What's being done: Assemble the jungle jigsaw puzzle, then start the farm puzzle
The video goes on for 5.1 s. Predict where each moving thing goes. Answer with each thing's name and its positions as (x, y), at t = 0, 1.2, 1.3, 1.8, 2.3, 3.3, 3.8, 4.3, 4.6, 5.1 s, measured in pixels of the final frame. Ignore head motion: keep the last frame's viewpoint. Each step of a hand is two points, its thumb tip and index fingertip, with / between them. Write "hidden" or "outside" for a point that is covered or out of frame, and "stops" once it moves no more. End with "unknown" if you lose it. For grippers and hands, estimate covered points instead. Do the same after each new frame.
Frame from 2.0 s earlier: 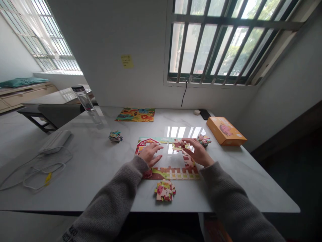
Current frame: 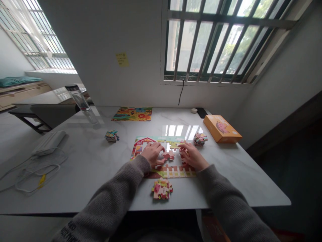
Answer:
pink and brown puzzle piece: (168, 157) (173, 153) (173, 153) (173, 153) (170, 156) (164, 145) (163, 157) (172, 155) (175, 156) (176, 157)
left hand: (165, 159)/(164, 152) (171, 155)/(170, 150) (172, 155)/(171, 150) (172, 156)/(171, 151) (166, 158)/(165, 152) (160, 149)/(160, 144) (160, 159)/(159, 153) (168, 158)/(166, 153) (172, 154)/(169, 153) (172, 155)/(169, 154)
right hand: (182, 150)/(178, 148) (182, 150)/(180, 153) (182, 151)/(180, 154) (183, 151)/(180, 155) (183, 152)/(179, 152) stops

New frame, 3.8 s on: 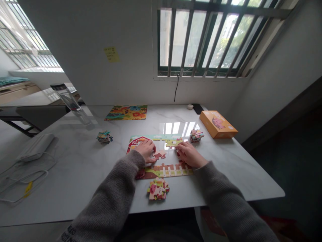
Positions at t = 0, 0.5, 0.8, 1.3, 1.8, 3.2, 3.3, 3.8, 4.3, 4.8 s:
pink and brown puzzle piece: (159, 156) (168, 153) (171, 155) (172, 155) (150, 152) hidden hidden hidden hidden hidden
pink pig-face puzzle piece: (157, 190) (157, 190) (157, 190) (157, 190) (157, 190) (157, 181) (160, 169) (162, 144) (167, 147) (166, 151)
left hand: (156, 158)/(155, 152) (164, 157)/(162, 152) (167, 153)/(165, 151) (168, 153)/(165, 152) (146, 148)/(147, 146) (157, 151)/(159, 152) (159, 149)/(160, 151) (160, 146)/(158, 146) (160, 152)/(162, 144) (161, 157)/(164, 147)
right hand: (179, 150)/(175, 150) (180, 150)/(175, 150) (180, 152)/(175, 150) (180, 153)/(175, 150) (180, 150)/(175, 150) (161, 188)/(156, 177) (165, 175)/(161, 167) (167, 149)/(163, 143) (170, 143)/(172, 148) (168, 146)/(171, 152)

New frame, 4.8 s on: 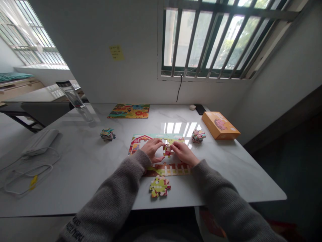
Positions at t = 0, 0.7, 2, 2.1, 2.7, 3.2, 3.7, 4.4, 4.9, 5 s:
pink pig-face puzzle piece: (168, 150) (160, 149) (167, 153) (167, 153) (157, 145) (146, 149) (145, 148) hidden hidden hidden
yellow-green puzzle piece: (158, 186) (158, 186) (158, 186) (158, 186) (158, 186) (158, 186) (158, 185) (164, 151) (162, 146) (162, 146)
left hand: (163, 156)/(166, 146) (158, 152)/(158, 145) (163, 156)/(164, 153) (163, 156)/(164, 153) (154, 150)/(154, 147) (144, 153)/(145, 150) (146, 153)/(146, 149) (159, 158)/(160, 146) (159, 154)/(157, 144) (158, 154)/(157, 144)
right hand: (171, 145)/(173, 151) (172, 147)/(169, 140) (177, 145)/(172, 139) (178, 144)/(172, 139) (177, 145)/(173, 142) (174, 148)/(169, 147) (163, 198)/(161, 184) (168, 158)/(165, 151) (170, 150)/(168, 142) (173, 146)/(171, 141)

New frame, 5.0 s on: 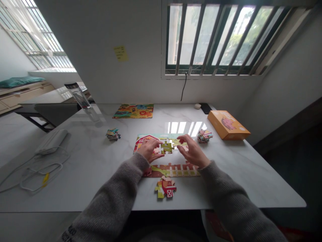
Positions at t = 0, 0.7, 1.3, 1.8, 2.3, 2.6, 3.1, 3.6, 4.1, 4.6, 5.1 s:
pink pig-face puzzle piece: hidden hidden hidden hidden hidden hidden hidden hidden (152, 150) (166, 145) (168, 146)
left hand: (163, 155)/(162, 144) (164, 155)/(164, 145) (165, 157)/(164, 146) (162, 151)/(163, 142) (166, 145)/(167, 141) (166, 146)/(168, 141) (167, 145)/(168, 142) (157, 146)/(159, 144) (150, 154)/(154, 149) (158, 151)/(163, 149) (161, 152)/(163, 147)
right hand: (178, 146)/(177, 142) (175, 147)/(176, 150) (173, 155)/(171, 148) (172, 147)/(169, 143) (170, 146)/(169, 143) (171, 146)/(169, 142) (174, 143)/(173, 145) (174, 143)/(173, 147) (174, 143)/(173, 146) (171, 142)/(170, 144) (172, 142)/(173, 147)

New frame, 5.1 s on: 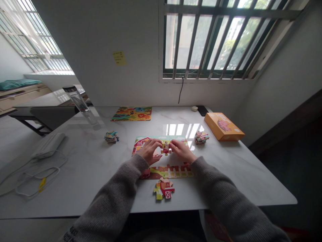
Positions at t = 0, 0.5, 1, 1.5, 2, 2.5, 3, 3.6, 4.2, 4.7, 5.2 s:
pink and brown puzzle piece: hidden hidden hidden hidden hidden (152, 155) (160, 152) (166, 152) (171, 152) (173, 152) (174, 153)
left hand: (160, 154)/(161, 149) (159, 154)/(160, 150) (159, 152)/(163, 144) (160, 154)/(165, 150) (158, 154)/(163, 148) (148, 157)/(154, 148) (156, 154)/(159, 150) (161, 154)/(163, 149) (162, 154)/(167, 149) (164, 159)/(170, 154) (166, 160)/(171, 153)
right hand: (169, 144)/(171, 149) (168, 153)/(164, 145) (168, 154)/(166, 150) (168, 154)/(166, 153) (171, 153)/(170, 150) (172, 152)/(170, 150) (170, 147)/(167, 141) (172, 147)/(169, 140) (178, 152)/(175, 146) (179, 154)/(178, 151) (180, 155)/(177, 152)

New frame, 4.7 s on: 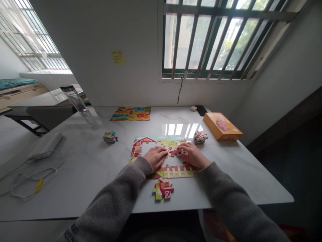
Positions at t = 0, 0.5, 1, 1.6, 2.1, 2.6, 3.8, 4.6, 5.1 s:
left hand: (164, 159)/(169, 154) (165, 160)/(170, 153) (166, 160)/(170, 152) (165, 158)/(170, 153) (165, 158)/(170, 150) (167, 150)/(166, 151) (167, 156)/(171, 154) (168, 160)/(173, 155) (169, 162)/(174, 155)
right hand: (179, 154)/(177, 151) (179, 155)/(176, 152) (178, 154)/(176, 152) (179, 155)/(175, 150) (178, 151)/(178, 152) (173, 150)/(175, 151) (178, 155)/(175, 151) (184, 149)/(182, 153) (184, 154)/(183, 156)

